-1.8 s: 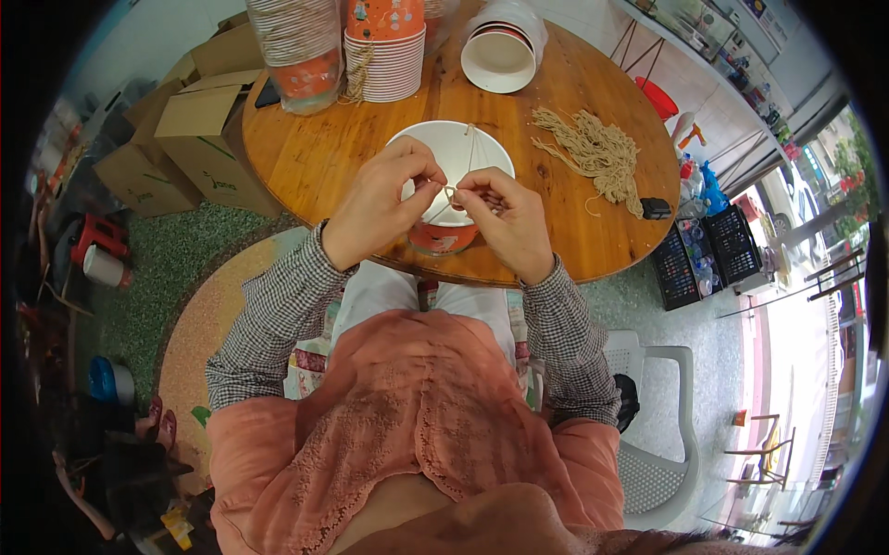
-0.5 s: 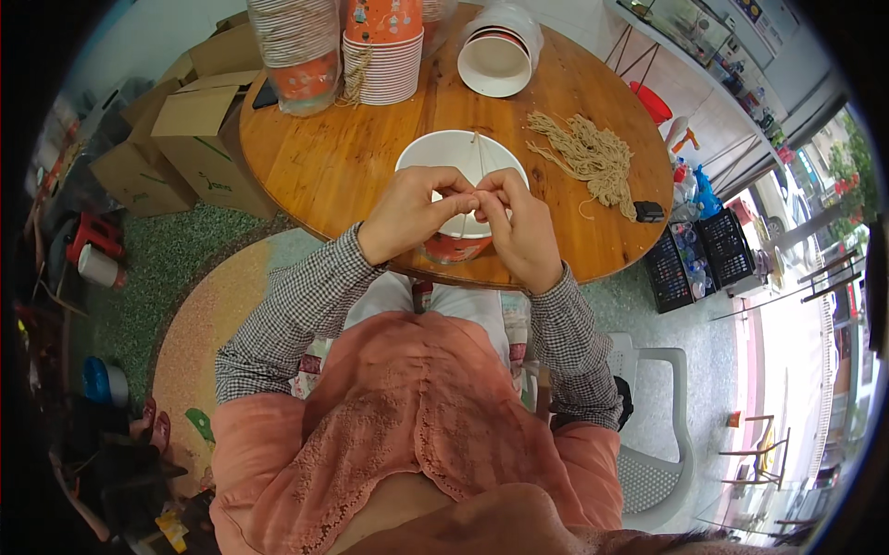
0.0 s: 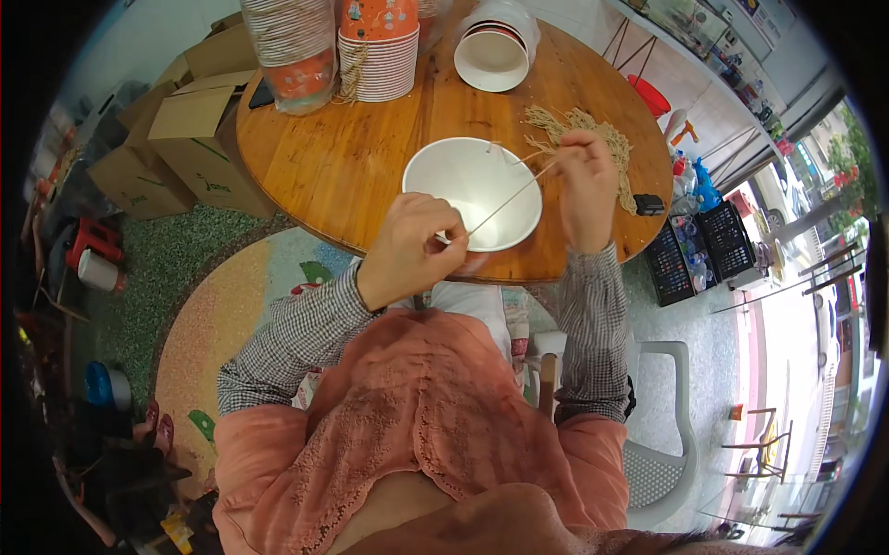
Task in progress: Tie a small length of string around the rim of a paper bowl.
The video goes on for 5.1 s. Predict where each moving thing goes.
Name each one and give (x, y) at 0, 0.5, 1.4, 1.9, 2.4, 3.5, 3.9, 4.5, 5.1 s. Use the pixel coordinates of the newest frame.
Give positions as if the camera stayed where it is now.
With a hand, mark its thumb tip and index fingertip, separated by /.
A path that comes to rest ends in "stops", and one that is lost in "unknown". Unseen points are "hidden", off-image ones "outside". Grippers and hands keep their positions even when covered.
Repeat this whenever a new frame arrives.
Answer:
orange and teal paper bowl: (472, 194) (473, 187) (471, 104) outside outside (380, 8) stops
short length of twine: (524, 190) (536, 187) (431, 91) (398, 17) hidden hidden hidden hidden hidden
orange and teal paper bowl: (490, 60) (490, 60) (490, 60) (490, 60) (490, 60) (492, 69) (495, 60) (490, 52) (475, 80)
left hand: (463, 239)/(455, 238) (491, 243)/(481, 234) (419, 96)/(418, 92) (398, 53)/(392, 38) (404, 110)/(405, 108) (440, 93)/(435, 74) (458, 74)/(464, 77) (472, 87)/(480, 75) (461, 97)/(468, 87)
right hand: (553, 160)/(555, 142) (570, 162)/(572, 152) (518, 200)/(522, 182) (480, 15)/(489, 5) outside (513, 91)/(523, 90) (534, 87)/(519, 91) (519, 113)/(520, 114) (563, 155)/(565, 158)

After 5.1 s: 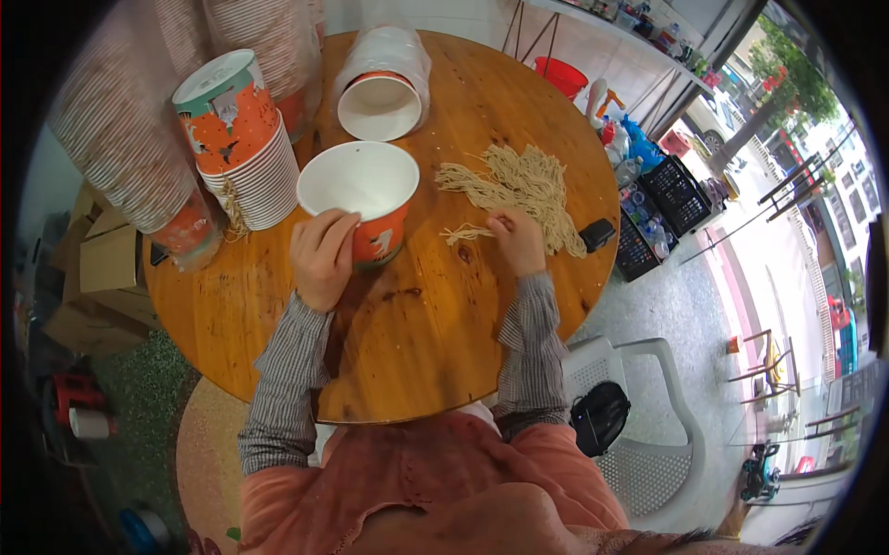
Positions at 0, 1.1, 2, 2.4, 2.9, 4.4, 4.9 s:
orange and teal paper bowl: (360, 197) (348, 250) (348, 250) (348, 250) (348, 250) (342, 276) (343, 284)
short length of twine: (472, 232) (388, 352) (407, 384) (401, 377) (402, 374) (415, 341) (414, 346)
left hand: (351, 226)/(355, 214) (351, 331)/(375, 322) (368, 374)/(365, 368) (367, 354)/(368, 359) (375, 359)/(369, 360) (362, 317)/(361, 305) (378, 327)/(383, 306)
right hand: (492, 225)/(495, 225) (398, 331)/(395, 325) (384, 369)/(380, 358) (391, 360)/(392, 358) (393, 360)/(395, 355) (408, 304)/(410, 301) (410, 311)/(410, 307)

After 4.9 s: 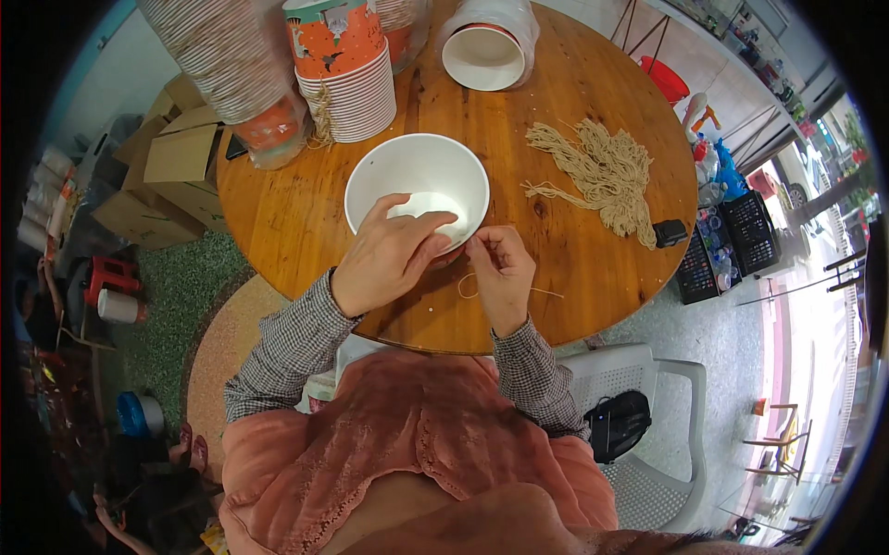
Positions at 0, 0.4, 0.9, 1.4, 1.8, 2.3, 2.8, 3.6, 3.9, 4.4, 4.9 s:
orange and teal paper bowl: (418, 193) (409, 200) (400, 197) (428, 197) stops
short length of twine: (469, 276) (468, 277) (460, 274) (451, 268) (479, 250) (504, 243) (499, 254) (487, 261) stops
left hand: (441, 241)/(452, 222) (450, 240)/(451, 241) (441, 224)/(451, 210) (435, 226)/(442, 199) (453, 198)/(456, 205) (486, 236)/(485, 241) (487, 231)/(485, 242) (487, 234)/(482, 242) (489, 235)/(483, 245) (481, 234)/(480, 230) (478, 235)/(478, 226)
right hand: (475, 241)/(476, 236) (468, 245)/(470, 241) (458, 236)/(450, 228) (449, 213)/(440, 205) (498, 233)/(497, 211) (518, 220)/(517, 206) (511, 251)/(514, 233) (499, 236)/(499, 230) (498, 227)/(497, 221) (489, 239)/(493, 234) (490, 247)/(492, 244)

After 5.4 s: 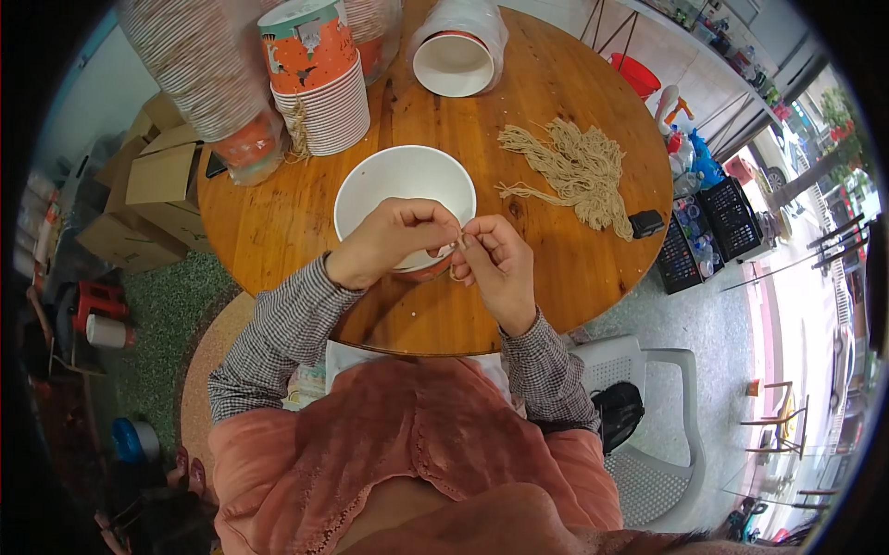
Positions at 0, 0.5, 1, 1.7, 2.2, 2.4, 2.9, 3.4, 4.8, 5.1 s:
orange and teal paper bowl: (406, 204) (406, 204) (406, 204) (396, 206) (400, 209) (409, 207) (425, 184) stops
short length of twine: (457, 261) (457, 260) (457, 251) (468, 257) (507, 259) (494, 288) (487, 231) (454, 253) (385, 247) (413, 256)
left hand: (452, 233)/(455, 240) (455, 228)/(459, 234) (439, 225)/(441, 219) (452, 262)/(465, 239) (444, 261)/(446, 252) (445, 263)/(446, 258) (392, 255)/(402, 231) (412, 288)/(418, 286) (421, 289)/(415, 287) (428, 286)/(422, 287)
right hand: (466, 238)/(465, 233) (468, 240)/(468, 225) (468, 258)/(470, 249) (479, 258)/(479, 257) (550, 245)/(561, 221) (530, 291)/(534, 271) (541, 271)/(539, 256) (511, 268)/(506, 249) (443, 296)/(444, 287) (453, 293)/(456, 289)

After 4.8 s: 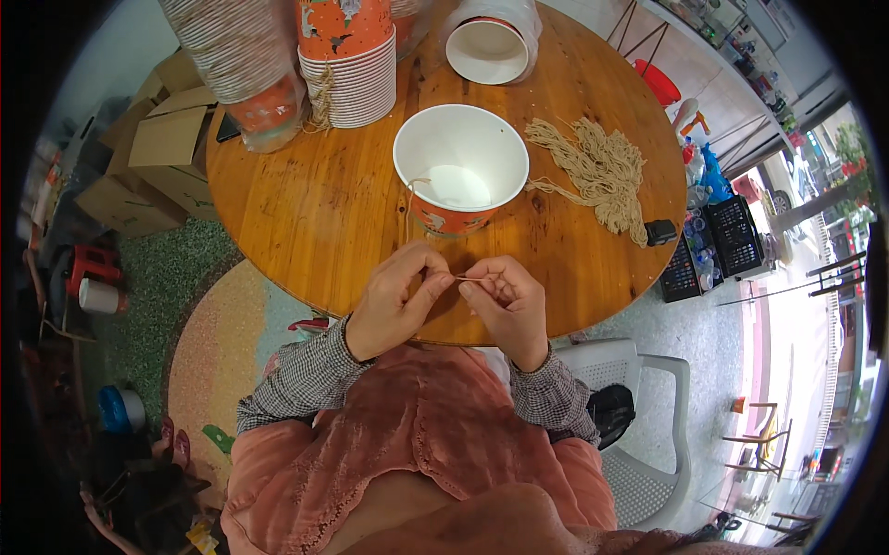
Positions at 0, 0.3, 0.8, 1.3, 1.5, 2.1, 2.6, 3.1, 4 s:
orange and teal paper bowl: (460, 168) (460, 168) (462, 169) (445, 217) (439, 209) (418, 194) (416, 195) (437, 198) (440, 185)
short length of twine: (413, 229) (442, 241) (533, 161) (516, 158) (495, 183) (468, 171) (462, 178) (466, 201) (447, 195)
left hand: (447, 276)/(441, 274) (455, 274)/(449, 274) (496, 259)/(504, 219) (402, 223)/(392, 188) (421, 245)/(414, 201) (446, 235)/(451, 210) (448, 240)/(453, 214) (443, 259)/(447, 251) (434, 231)/(428, 160)
right hand: (467, 285)/(469, 276) (479, 283)/(483, 279) (615, 80)/(609, 78) (629, 131)/(621, 129) (610, 176)/(603, 175) (485, 242)/(493, 235) (469, 242)/(478, 232) (505, 226)/(509, 215) (452, 235)/(446, 215)

